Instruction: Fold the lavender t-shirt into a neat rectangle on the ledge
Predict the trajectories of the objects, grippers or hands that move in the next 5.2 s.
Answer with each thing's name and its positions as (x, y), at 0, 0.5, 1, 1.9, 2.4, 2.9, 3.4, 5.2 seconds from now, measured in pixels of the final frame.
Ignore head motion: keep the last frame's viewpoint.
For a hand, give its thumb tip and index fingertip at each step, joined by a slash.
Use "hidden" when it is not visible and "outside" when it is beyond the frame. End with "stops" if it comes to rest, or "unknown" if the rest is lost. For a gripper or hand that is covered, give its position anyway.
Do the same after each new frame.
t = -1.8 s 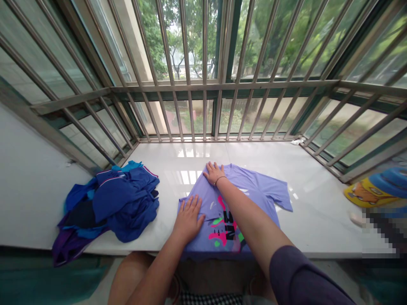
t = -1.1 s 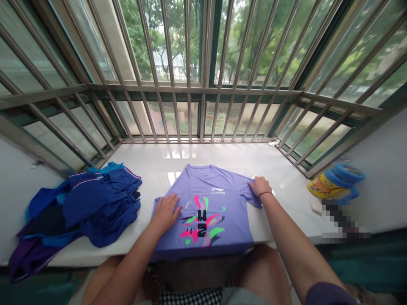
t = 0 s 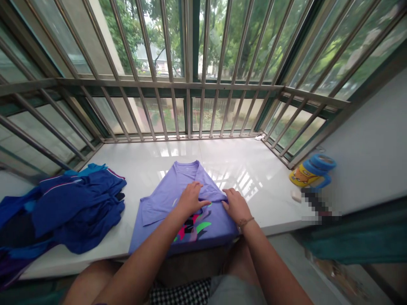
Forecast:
left hand: (207, 200)/(203, 186) (206, 197)/(210, 194) (205, 172)/(201, 166) (223, 208)/(222, 207) (214, 193)/(212, 199) (219, 203)/(218, 204) (221, 202)/(219, 205) (172, 248)/(174, 233)
right hand: (225, 200)/(222, 193) (231, 198)/(227, 190) (225, 200)/(222, 199) (231, 197)/(229, 196) (228, 192)/(227, 194) (229, 193)/(225, 192) (233, 197)/(227, 189) (234, 233)/(231, 238)

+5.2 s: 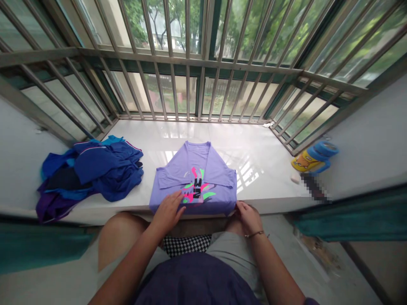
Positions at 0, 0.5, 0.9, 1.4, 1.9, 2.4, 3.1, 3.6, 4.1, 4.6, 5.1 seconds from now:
lavender t-shirt: (196, 181) (194, 183) (194, 183) (194, 183) (195, 182) (195, 182) (194, 182) (195, 181) (195, 183) (191, 177) (188, 166)
left hand: (183, 207)/(185, 196) (177, 204)/(180, 193) (177, 204)/(180, 192) (177, 204)/(180, 192) (177, 205)/(180, 192) (177, 205)/(179, 192) (176, 205)/(180, 192) (177, 207)/(180, 193) (185, 184)/(185, 173) (184, 169)/(181, 159) (181, 153)/(178, 146)

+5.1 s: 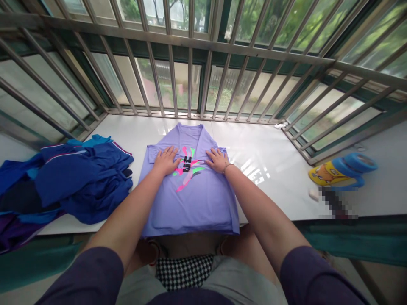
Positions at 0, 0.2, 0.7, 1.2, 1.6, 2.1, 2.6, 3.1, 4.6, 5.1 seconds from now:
left hand: (180, 158)/(177, 149) (179, 157)/(177, 148) (225, 238)/(230, 220) (224, 230)/(227, 216) (216, 220)/(222, 218) (214, 228)/(218, 226) (209, 227)/(220, 214) (211, 228)/(222, 218) (222, 220)/(230, 209) (231, 189)/(233, 185)
right hand: (206, 160)/(207, 151) (231, 163)/(230, 158) (232, 226)/(226, 217) (235, 227)/(229, 217) (236, 225)/(232, 209) (238, 232)/(231, 215) (242, 227)/(237, 220) (236, 230)/(230, 221) (232, 230)/(224, 223) (231, 154)/(230, 156)

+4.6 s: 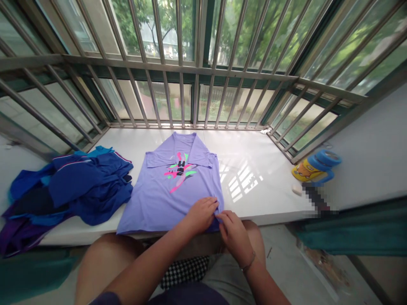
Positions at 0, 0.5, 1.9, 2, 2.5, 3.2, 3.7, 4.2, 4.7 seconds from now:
left hand: (214, 216)/(221, 205) (220, 187)/(222, 185) (214, 168)/(214, 161) (214, 168)/(214, 161) (211, 166)/(213, 164) (208, 162)/(210, 162) (214, 168)/(215, 163) (209, 163)/(210, 163) (209, 163)/(210, 163)
right hand: (222, 223)/(214, 218) (221, 158)/(221, 159) (219, 166)/(216, 161) (217, 163)/(215, 158) (219, 161)/(217, 157) (215, 161)/(215, 157) (222, 158)/(219, 155) (219, 153)/(219, 157) (215, 157)/(215, 163)

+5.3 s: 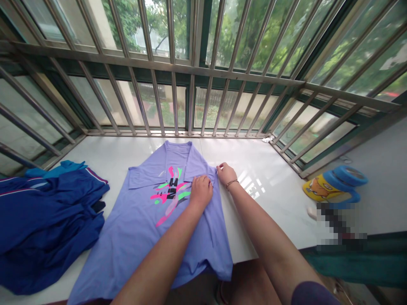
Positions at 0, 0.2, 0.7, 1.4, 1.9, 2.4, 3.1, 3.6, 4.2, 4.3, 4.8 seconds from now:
lavender t-shirt: (170, 204) (170, 204) (170, 203) (171, 207) (171, 208) (173, 209) (176, 218) (174, 218) (176, 212) stops
left hand: (210, 184)/(211, 183) (210, 184)/(211, 183) (210, 185)/(212, 183) (147, 289)/(155, 261) (90, 291)/(103, 264) outside/(98, 286) outside (103, 281)/(100, 293) (90, 220)/(84, 216) (89, 218)/(83, 214) (85, 222)/(87, 221)
right hand: (218, 167)/(219, 168) (217, 168)/(218, 170) (217, 168)/(218, 169) (215, 274)/(209, 255) (242, 267)/(232, 257) (245, 270)/(235, 260) (250, 280)/(238, 270) (238, 255)/(233, 249) (241, 218)/(240, 211) stops

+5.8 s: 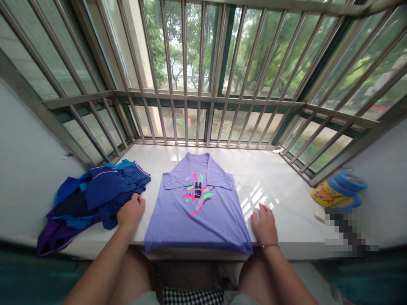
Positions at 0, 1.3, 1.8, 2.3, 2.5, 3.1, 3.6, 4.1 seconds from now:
left hand: (140, 198)/(139, 201) (140, 198)/(138, 201) (140, 198)/(138, 201) (140, 198)/(138, 201) (140, 198)/(138, 201) (140, 199)/(139, 201) (176, 211)/(178, 202) (177, 210)/(179, 202)
right hand: (254, 213)/(257, 203) (254, 213)/(256, 205) (254, 213)/(255, 205) (254, 213)/(256, 205) (254, 213)/(256, 205) (254, 213)/(255, 205) (229, 221)/(226, 213) (231, 219)/(229, 216)

